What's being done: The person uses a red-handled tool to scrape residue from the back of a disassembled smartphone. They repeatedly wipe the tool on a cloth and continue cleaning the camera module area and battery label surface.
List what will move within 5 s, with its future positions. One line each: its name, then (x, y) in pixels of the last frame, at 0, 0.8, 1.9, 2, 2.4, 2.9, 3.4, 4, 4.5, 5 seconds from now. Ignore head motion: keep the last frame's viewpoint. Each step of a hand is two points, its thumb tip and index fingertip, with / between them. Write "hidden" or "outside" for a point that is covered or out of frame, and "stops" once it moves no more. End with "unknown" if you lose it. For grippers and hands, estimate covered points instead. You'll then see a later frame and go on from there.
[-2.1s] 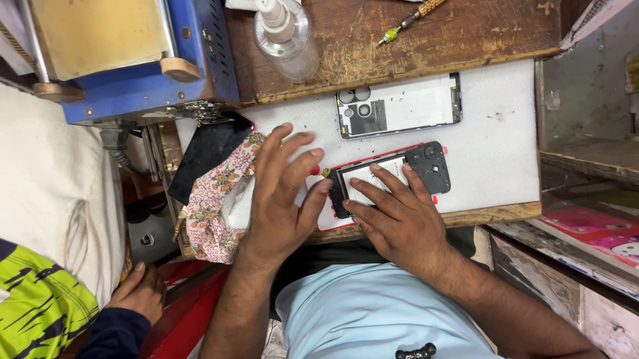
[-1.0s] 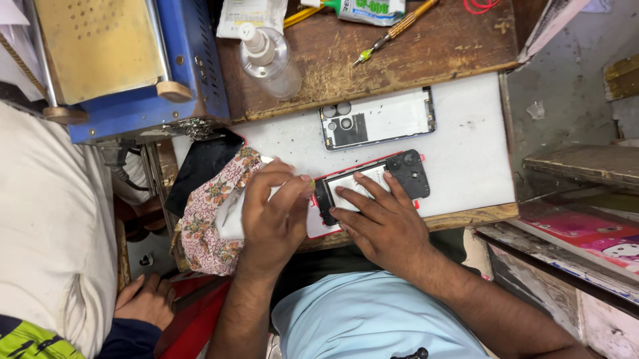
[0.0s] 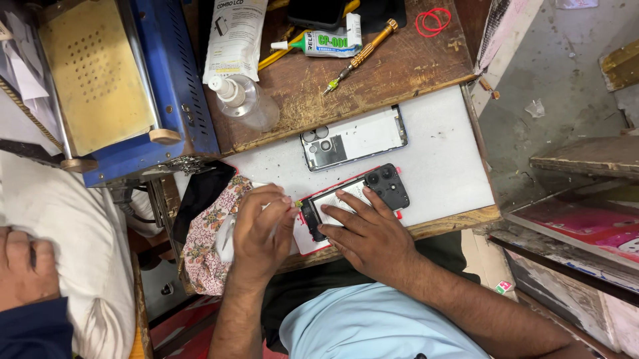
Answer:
red-handled screwdriver: (290, 207) (284, 162) (288, 238) (286, 240) (292, 242) (298, 244) (291, 242) (280, 240) (280, 246) (290, 242)
left hand: (301, 214)/(287, 198) (301, 166)/(273, 142) (309, 240)/(260, 232) (310, 241)/(259, 236) (313, 237)/(271, 242) (318, 240)/(285, 245) (312, 238)/(264, 237) (306, 237)/(253, 230) (307, 241)/(257, 249) (316, 236)/(274, 241)
right hand: (332, 244)/(323, 227) (346, 241)/(334, 233) (336, 227)/(330, 217) (336, 227)/(330, 218) (335, 227)/(331, 219) (336, 229)/(332, 220) (333, 233)/(327, 215) (332, 235)/(329, 226) (344, 226)/(335, 212) (402, 206)/(398, 211)

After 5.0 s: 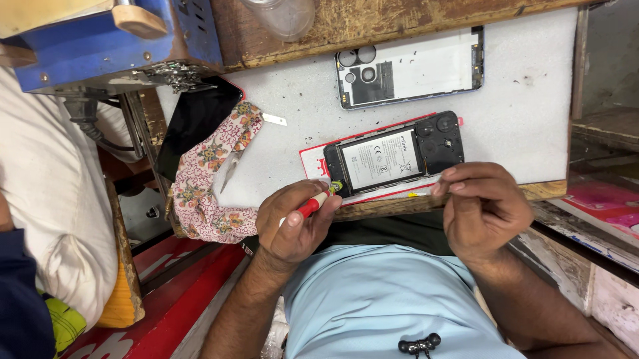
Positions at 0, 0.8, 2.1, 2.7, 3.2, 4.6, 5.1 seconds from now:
red-handled screwdriver: (312, 205) (318, 205) (331, 191) (329, 198) (316, 174) (349, 182) (381, 212)
left hand: (339, 197)/(296, 208) (346, 197)/(326, 207) (342, 210)/(347, 198) (336, 207)/(351, 200) (336, 172)/(311, 156) (371, 188)/(327, 162) (395, 203)/(398, 218)
right hand: (461, 175)/(454, 181) (407, 185)/(395, 187) (363, 200)/(351, 187) (364, 199)/(353, 190) (368, 200)/(353, 190) (399, 186)/(406, 180) (394, 185)/(397, 183)

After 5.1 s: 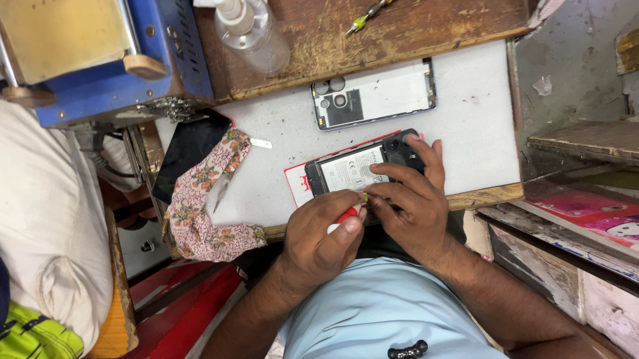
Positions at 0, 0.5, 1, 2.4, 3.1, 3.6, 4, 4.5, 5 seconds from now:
red-handled screwdriver: (347, 214) (322, 201) (274, 224) (291, 174) hidden hidden hidden hidden hidden
left hand: (364, 209)/(356, 215) (345, 202)/(299, 184) (303, 215)/(246, 226) (311, 176)/(291, 168) (308, 168)/(301, 141) (315, 180)/(320, 154) (308, 173)/(313, 146) (302, 174)/(304, 144) (305, 175)/(305, 149)
right hand: (369, 196)/(370, 194) (366, 196)/(371, 197) (363, 190)/(362, 180) (377, 188)/(364, 183) (386, 109)/(386, 93) (400, 92)/(395, 82) (390, 93)/(396, 78) (346, 199)/(338, 187) (345, 219)/(338, 190)

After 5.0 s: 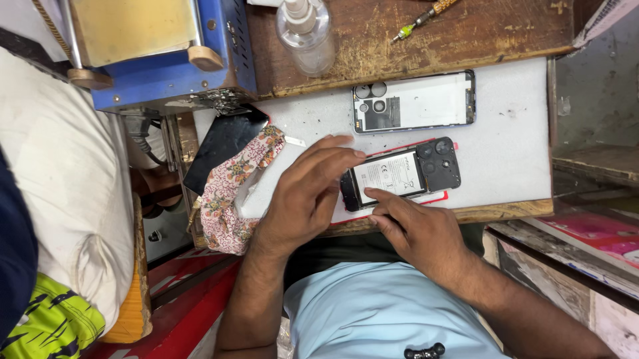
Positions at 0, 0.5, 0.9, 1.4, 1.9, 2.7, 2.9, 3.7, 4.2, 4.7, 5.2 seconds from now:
red-handled screwdriver: hidden hidden hidden (336, 183) (350, 216) (344, 223) (343, 224) (353, 225) (321, 227) (340, 228) (342, 223)
left hand: (344, 173)/(354, 147) (342, 173)/(351, 152) (343, 176)/(353, 150) (346, 188)/(329, 167) (365, 218)/(340, 205) (362, 224)/(327, 212) (361, 227)/(324, 213) (365, 224)/(337, 221) (340, 222)/(308, 224) (352, 231)/(346, 229) (349, 238)/(348, 233)
right hand: (374, 221)/(370, 192) (377, 213)/(371, 190) (381, 214)/(371, 191) (377, 212)/(371, 190) (380, 213)/(382, 209) (379, 215)/(384, 210) (378, 214)/(385, 209) (377, 221)/(379, 200) stops

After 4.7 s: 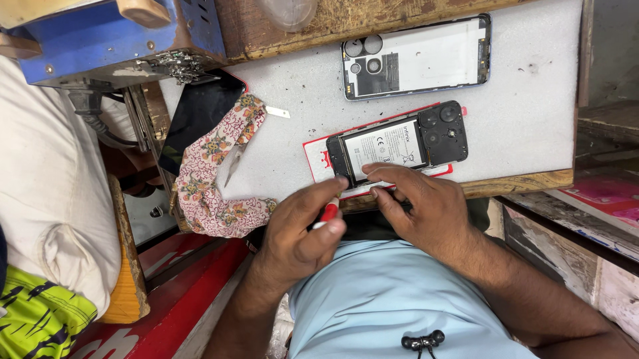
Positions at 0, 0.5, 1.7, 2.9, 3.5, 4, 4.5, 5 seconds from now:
red-handled screwdriver: (329, 211) (332, 205) (332, 206) (331, 208) (323, 207) (301, 177) (302, 160) (289, 164)
left hand: (345, 212)/(334, 215) (340, 220)/(338, 217) (344, 224)/(342, 218) (343, 222)/(343, 218) (337, 214)/(341, 216) (323, 181)/(290, 153) (319, 167)/(279, 132) (306, 165)/(270, 122)
right hand: (376, 195)/(376, 173) (376, 194)/(374, 172) (370, 200)/(361, 177) (369, 210)/(358, 189) (373, 210)/(362, 188) (373, 206)/(362, 190) (373, 204)/(366, 190) (371, 207)/(359, 186)

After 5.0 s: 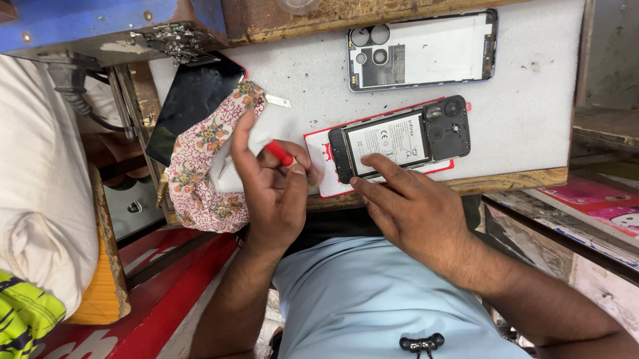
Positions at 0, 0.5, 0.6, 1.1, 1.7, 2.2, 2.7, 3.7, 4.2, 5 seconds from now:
red-handled screwdriver: (285, 157) (328, 153) (331, 157) (342, 160) (342, 156) (342, 152) (334, 158) (346, 159) (295, 156) (343, 160)
left hand: (303, 158)/(266, 112) (346, 173)/(324, 159) (345, 174)/(328, 157) (344, 178)/(333, 157) (347, 181)/(339, 149) (344, 183)/(338, 144) (343, 182)/(335, 153) (349, 184)/(340, 155) (319, 161)/(315, 154) (349, 173)/(334, 168)

